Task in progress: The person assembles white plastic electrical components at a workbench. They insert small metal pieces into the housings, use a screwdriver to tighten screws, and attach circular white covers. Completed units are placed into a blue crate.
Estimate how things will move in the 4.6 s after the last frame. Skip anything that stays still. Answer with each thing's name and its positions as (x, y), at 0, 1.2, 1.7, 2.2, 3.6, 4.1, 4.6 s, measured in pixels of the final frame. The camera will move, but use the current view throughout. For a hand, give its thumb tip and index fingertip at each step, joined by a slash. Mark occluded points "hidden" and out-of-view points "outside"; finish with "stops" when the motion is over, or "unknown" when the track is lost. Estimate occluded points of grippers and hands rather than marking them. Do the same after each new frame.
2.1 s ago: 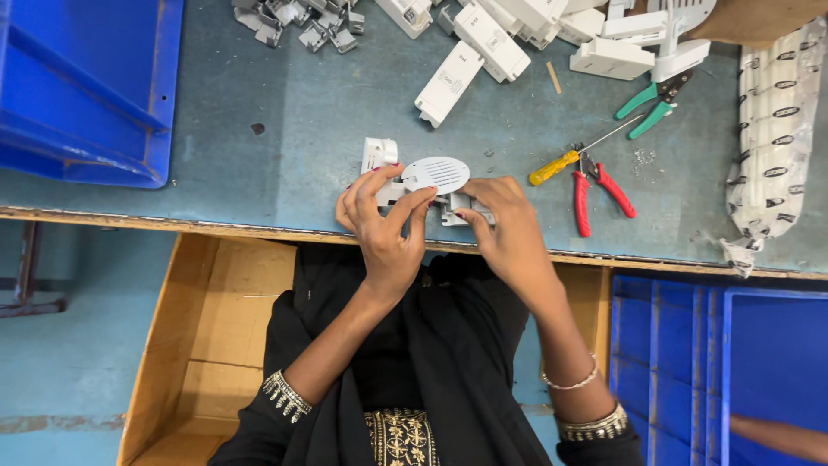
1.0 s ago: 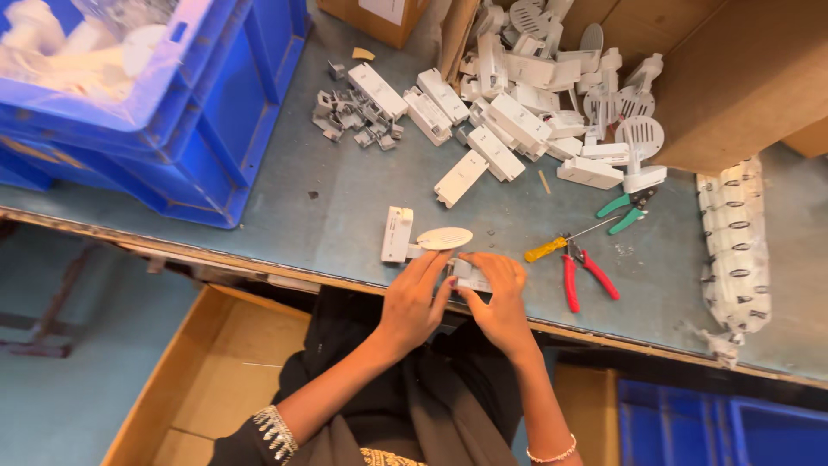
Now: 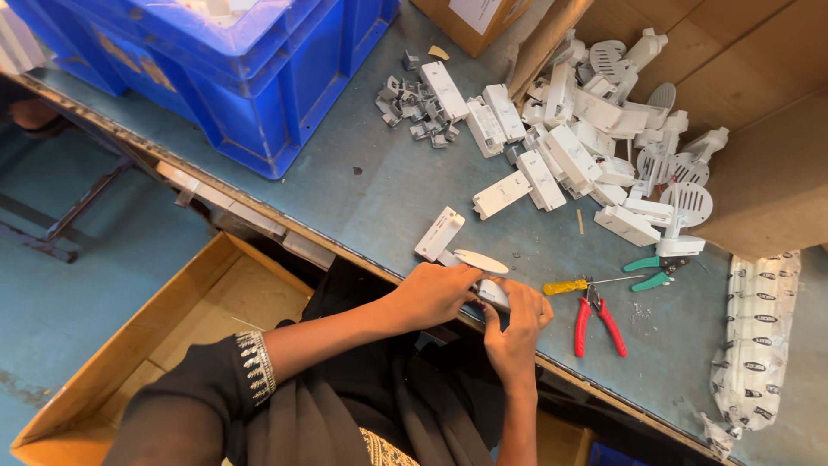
white round slotted cover with adapter arm: (455, 251) (456, 257) (457, 257) (458, 256) outside hidden hidden
white rectangular driver box with end cap: (493, 294) (497, 296) (498, 293) (500, 295) outside hidden hidden
left hand: (475, 298)/(485, 273) (470, 296)/(486, 273) (479, 302)/(488, 274) (479, 302)/(488, 278) outside (525, 153)/(552, 120) (543, 137)/(552, 129)
right hand: (483, 306)/(497, 280) (491, 304)/(500, 282) (487, 304)/(499, 281) (491, 303)/(500, 282) (532, 302)/(524, 290) (529, 299)/(520, 291) (515, 287)/(506, 279)

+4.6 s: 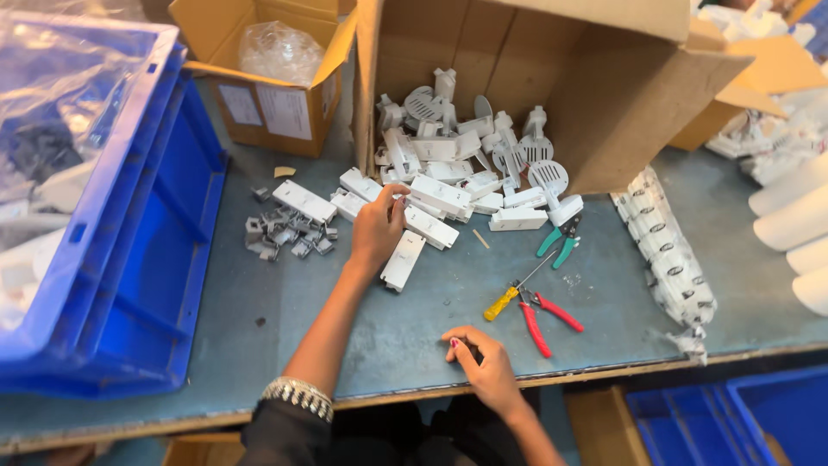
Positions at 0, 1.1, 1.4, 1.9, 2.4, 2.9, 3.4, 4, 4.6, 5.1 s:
white rectangular driver box: (402, 259) (470, 280) (472, 282) (476, 310) (455, 325) (449, 334) stops
white round slotted cover with adapter arm: (554, 193) (554, 193) (554, 193) (554, 193) (554, 193) (550, 184) (509, 232) (430, 323) (339, 323) (338, 324)
left hand: (400, 204)/(403, 194) (463, 264)/(485, 263) (469, 265)/(487, 271) (465, 280)/(458, 309) (456, 280)/(444, 298) (460, 285)/(449, 303) (453, 276)/(443, 292) (425, 340)/(449, 301) (336, 325)/(331, 292) (382, 349)/(384, 332)
right hand: (456, 341)/(445, 338) (482, 292)/(501, 256) (477, 301)/(502, 256) (481, 327)/(486, 297) (463, 341)/(465, 314) (538, 173)/(539, 166) unknown

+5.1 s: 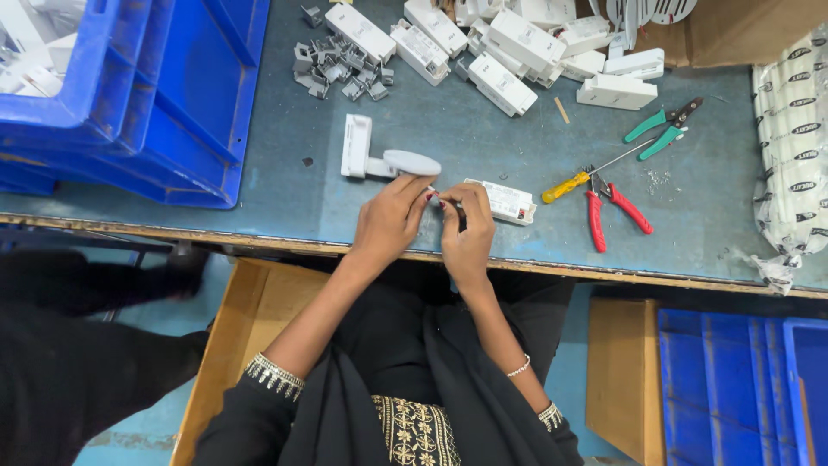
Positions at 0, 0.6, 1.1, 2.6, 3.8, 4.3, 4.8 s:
white rectangular driver box: (499, 202) (499, 202) (499, 202) (499, 202) (499, 202) (495, 192) (538, 160)
yellow-handled screwdriver: (586, 176) (586, 176) (586, 176) (586, 176) (589, 173) (561, 228) (586, 210)
right hand: (447, 201)/(446, 195) (450, 194)/(454, 191) (439, 198)/(442, 194) (455, 193)/(453, 192) (592, 181)/(581, 157) (491, 219)/(514, 195) (513, 186)/(546, 183)

